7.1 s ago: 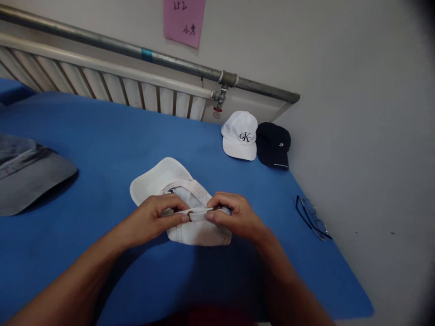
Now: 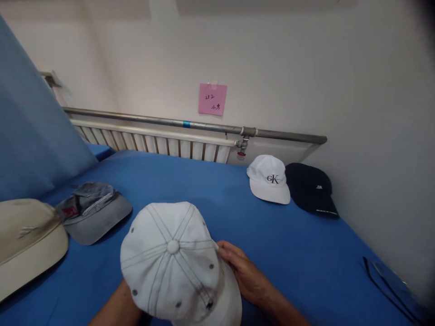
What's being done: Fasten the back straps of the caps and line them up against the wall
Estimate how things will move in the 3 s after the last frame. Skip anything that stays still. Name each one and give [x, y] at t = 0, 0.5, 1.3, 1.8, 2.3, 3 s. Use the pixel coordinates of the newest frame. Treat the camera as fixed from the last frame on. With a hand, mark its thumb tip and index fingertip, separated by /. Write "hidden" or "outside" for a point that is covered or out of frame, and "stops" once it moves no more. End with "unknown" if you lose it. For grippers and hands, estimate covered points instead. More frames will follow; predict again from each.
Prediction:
white cap with navy polo logo: [178, 263] [192, 256] [202, 245] [212, 254] [219, 254] [222, 252]
right hand: [218, 248]/[216, 255] [220, 242]/[216, 246] [220, 242]/[211, 244] [237, 232]/[234, 235] [243, 229]/[245, 228] [241, 231]/[239, 229]

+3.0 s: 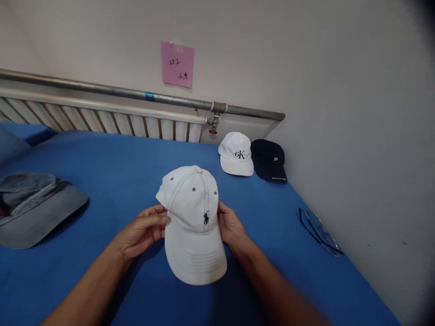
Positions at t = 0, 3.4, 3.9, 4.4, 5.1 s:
white cap with navy polo logo: [192, 222] [179, 221] [186, 220] [186, 224] [180, 222]
left hand: [173, 218]/[178, 208] [156, 205]/[163, 195] [167, 206]/[174, 202] unknown
right hand: [211, 201]/[209, 200] [208, 206]/[201, 208] [210, 208]/[203, 200] [211, 214]/[205, 198] [207, 209]/[206, 201]

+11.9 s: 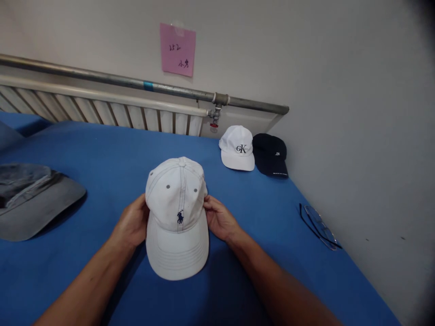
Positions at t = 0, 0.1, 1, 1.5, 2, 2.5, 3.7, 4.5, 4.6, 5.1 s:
white cap with navy polo logo: [177, 216] [176, 217] [185, 222] [183, 223] [157, 201] [153, 197] [202, 138] [203, 144] stops
left hand: [157, 193]/[165, 190] [158, 193]/[165, 191] [160, 195]/[167, 190] [158, 194]/[168, 186] [126, 186]/[134, 173] [129, 191]/[127, 177] [159, 189]/[166, 191] [163, 190]/[169, 192] stops
right hand: [203, 205]/[202, 199] [204, 202]/[203, 197] [216, 191]/[206, 192] [219, 189]/[205, 192] [194, 223]/[193, 219] [192, 219]/[189, 214] [211, 152]/[217, 158] [215, 157]/[213, 162] [215, 158]/[212, 161] [202, 173]/[200, 170]

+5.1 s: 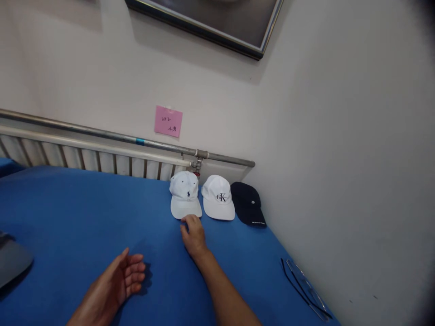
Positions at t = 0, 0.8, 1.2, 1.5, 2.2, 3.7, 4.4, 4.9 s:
gray denim cap: [12, 259] [12, 259] [12, 259] [12, 259] outside [140, 302] [167, 274] [153, 268]
left hand: [136, 254]/[143, 258] [138, 253]/[146, 259] [88, 242]/[98, 241] outside/[14, 264] outside unknown
right hand: [182, 226]/[180, 223] [182, 216]/[177, 214] [161, 247]/[153, 248] [156, 252]/[150, 252] [157, 252]/[150, 255] [167, 266]/[165, 269] [192, 244]/[190, 242] [177, 255]/[175, 255]

